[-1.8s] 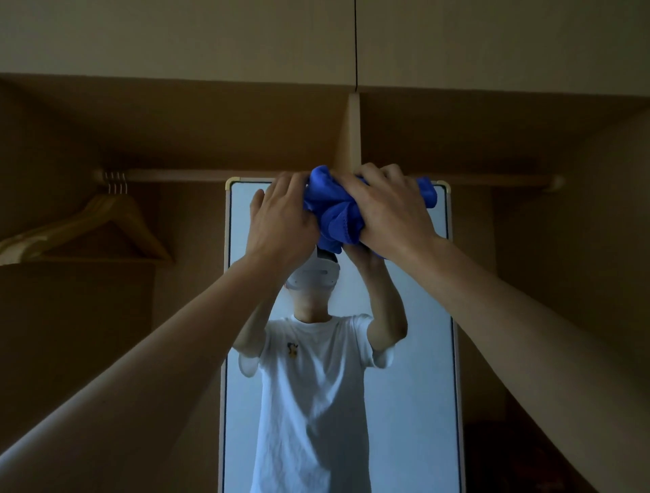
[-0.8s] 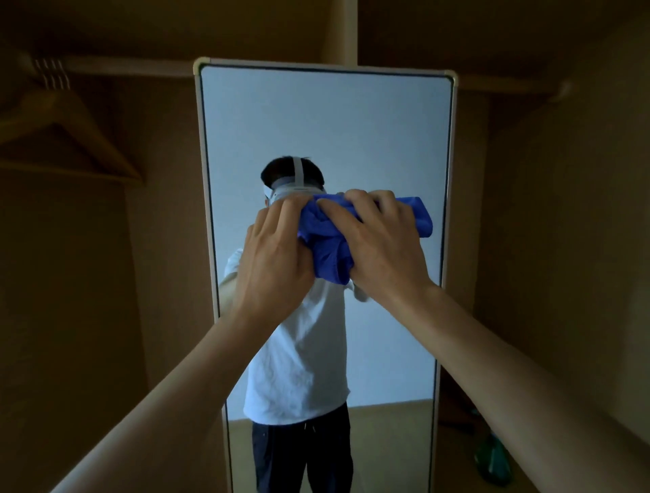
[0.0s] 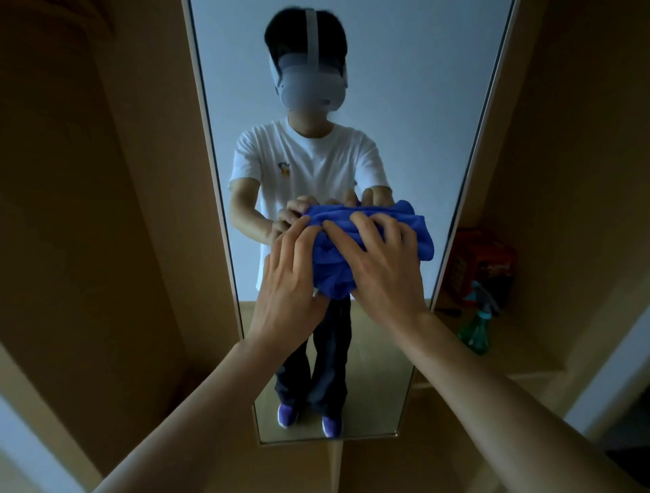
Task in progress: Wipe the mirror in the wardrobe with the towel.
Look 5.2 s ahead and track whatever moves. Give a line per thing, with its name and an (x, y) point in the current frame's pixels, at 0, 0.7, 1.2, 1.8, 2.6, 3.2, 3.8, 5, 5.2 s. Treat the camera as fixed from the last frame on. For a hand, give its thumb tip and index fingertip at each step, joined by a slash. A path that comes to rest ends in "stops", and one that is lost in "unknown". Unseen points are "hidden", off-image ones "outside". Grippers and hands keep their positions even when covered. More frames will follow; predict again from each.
blue towel: (361, 247) (346, 359) (343, 421) (345, 456) (374, 392) (403, 264) (457, 97) outside outside
left hand: (332, 281)/(317, 231) (310, 386)/(310, 350) (311, 449)/(315, 410) (316, 480)/(321, 444) (346, 422)/(346, 379) (390, 292)/(380, 242) (411, 130)/(424, 82) outside outside
right hand: (342, 259)/(337, 219) (329, 371)/(328, 336) (337, 426)/(328, 400) (340, 461)/(331, 437) (384, 406)/(376, 369) (420, 284)/(415, 236) (471, 131)/(485, 47) outside outside

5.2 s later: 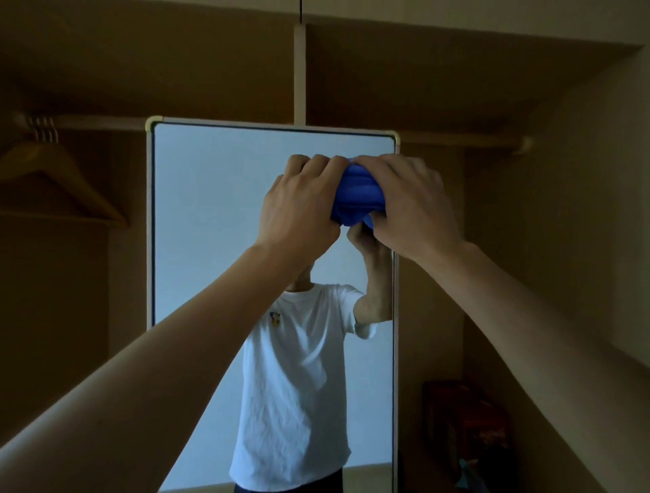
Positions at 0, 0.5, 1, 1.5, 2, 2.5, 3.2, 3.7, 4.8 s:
blue towel: (359, 191) (353, 295) (352, 428) outside outside outside outside outside (310, 178)
left hand: (333, 211)/(341, 164) (321, 317)/(334, 277) (324, 460)/(328, 413) outside outside outside outside outside (282, 181)/(266, 112)
right hand: (368, 213)/(360, 162) (370, 317)/(357, 265) (370, 454)/(352, 397) outside outside outside outside outside (320, 195)/(325, 153)

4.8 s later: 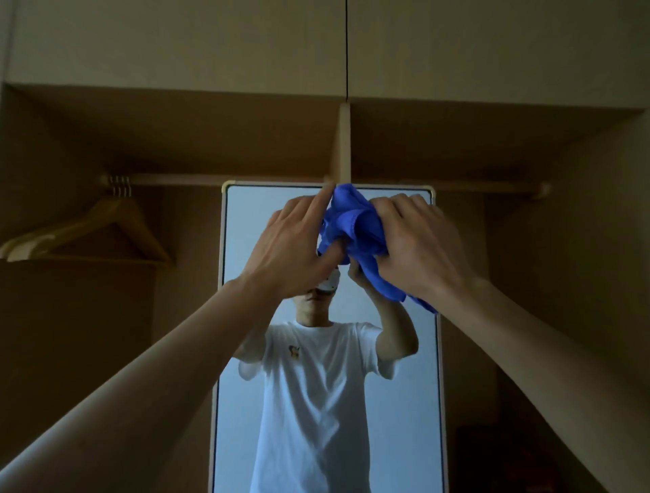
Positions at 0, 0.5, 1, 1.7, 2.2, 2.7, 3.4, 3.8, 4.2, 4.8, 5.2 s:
blue towel: (364, 234) (381, 218) (394, 212) (417, 170) (407, 184) (370, 185) (372, 188) (359, 187) (383, 190) (286, 184) (341, 187)
left hand: (342, 237)/(327, 182) (350, 191)/(333, 187) (362, 174)/(331, 175) (343, 183)/(325, 167) (339, 187)/(324, 167) (330, 191)/(325, 171) (333, 189)/(327, 169) (293, 188)/(292, 168) (273, 190)/(268, 158) (262, 190)/(256, 167) (256, 191)/(245, 156)
right hand: (371, 248)/(375, 213) (361, 208)/(370, 183) (368, 196)/(379, 171) (409, 149)/(421, 133) (396, 161)/(411, 148) (365, 160)/(377, 150) (364, 160)/(382, 151) (350, 160)/(367, 150) (376, 164)/(393, 154) (278, 158)/(292, 148) (334, 161)/(349, 153)

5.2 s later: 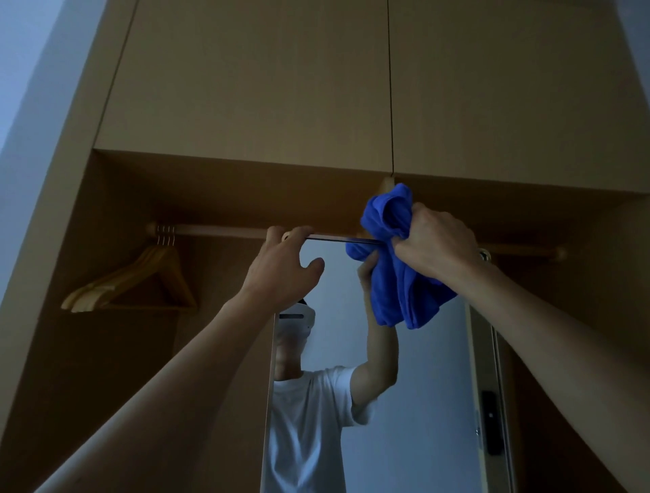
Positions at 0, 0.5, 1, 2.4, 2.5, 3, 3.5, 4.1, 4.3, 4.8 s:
blue towel: (400, 256) (316, 250) (354, 253) (269, 339) (268, 324) (272, 294) (271, 340) (270, 334) (264, 413) (262, 407)
left hand: (322, 256)/(309, 223) (306, 278)/(284, 226) (307, 282)/(284, 227) (281, 410)/(277, 391) (282, 413)/(279, 388) (281, 429)/(276, 405) (283, 446)/(277, 415) (283, 491)/(281, 468) outside/(277, 471) outside
right hand: (394, 233)/(409, 227) (311, 227)/(321, 222) (351, 231)/(360, 225) (278, 353)/(271, 324) (277, 338)/(269, 310) (280, 312)/(274, 282) (284, 353)/(276, 325) (278, 350)/(272, 320) (276, 421)/(267, 392) (281, 424)/(271, 385)

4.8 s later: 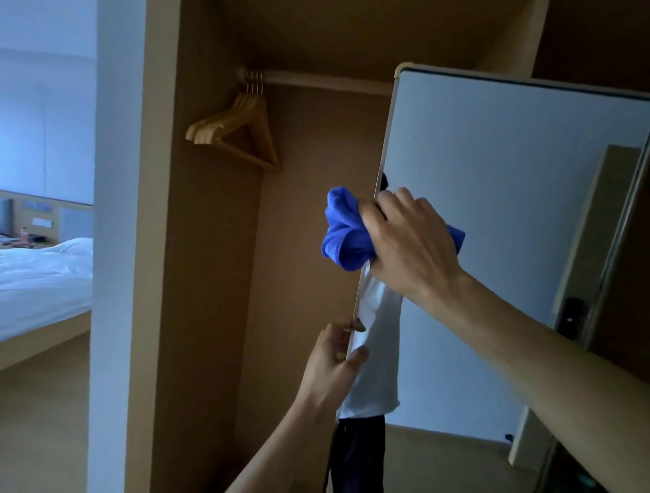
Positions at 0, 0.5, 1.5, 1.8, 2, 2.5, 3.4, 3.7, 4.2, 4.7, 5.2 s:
blue towel: (368, 232) (362, 287) (357, 346) (351, 387) (356, 347) (363, 356) (360, 449) (354, 489) (353, 478) outside outside
left hand: (362, 350)/(363, 329) (360, 398)/(361, 368) (356, 407)/(352, 379) (351, 420)/(351, 423) (354, 430)/(349, 399) (306, 389)/(343, 398) (305, 365)/(340, 405) (323, 368)/(344, 389) (333, 396)/(347, 400) (338, 407)/(340, 403) (336, 403)/(342, 403)
right hand: (384, 246)/(376, 216) (379, 289)/(366, 269) (364, 353)/(351, 329) (360, 399)/(343, 372) (369, 363)/(353, 327) (372, 372)/(351, 330) (345, 472)/(331, 434) outside/(325, 471) (336, 490)/(327, 453) outside outside

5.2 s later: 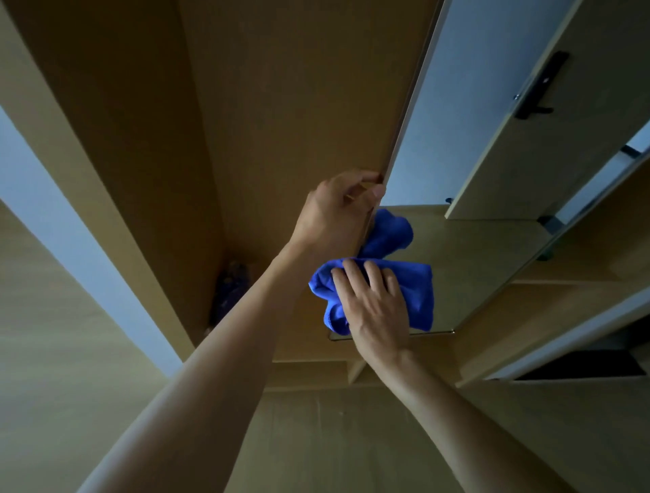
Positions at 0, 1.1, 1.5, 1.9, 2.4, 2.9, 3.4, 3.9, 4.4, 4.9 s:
blue towel: (372, 295) (362, 323) (367, 317) (354, 340) (357, 335) (350, 357) (329, 395) (328, 365) (349, 358) (340, 357)
left hand: (377, 186)/(380, 185) (376, 195)/(376, 192) (347, 232)/(361, 252) (345, 253)/(359, 263) (340, 264)/(358, 279) (340, 280)/(353, 288) (343, 298)/(351, 294) (341, 311)/(345, 303) stops
right hand: (357, 292)/(345, 277) (353, 331)/(337, 309) (358, 318)/(341, 297) (342, 347)/(329, 332) (337, 335)/(328, 322) (334, 365)/(324, 349) (328, 373)/(329, 379) (329, 352)/(323, 348) (355, 352)/(348, 343) (337, 347)/(331, 341)

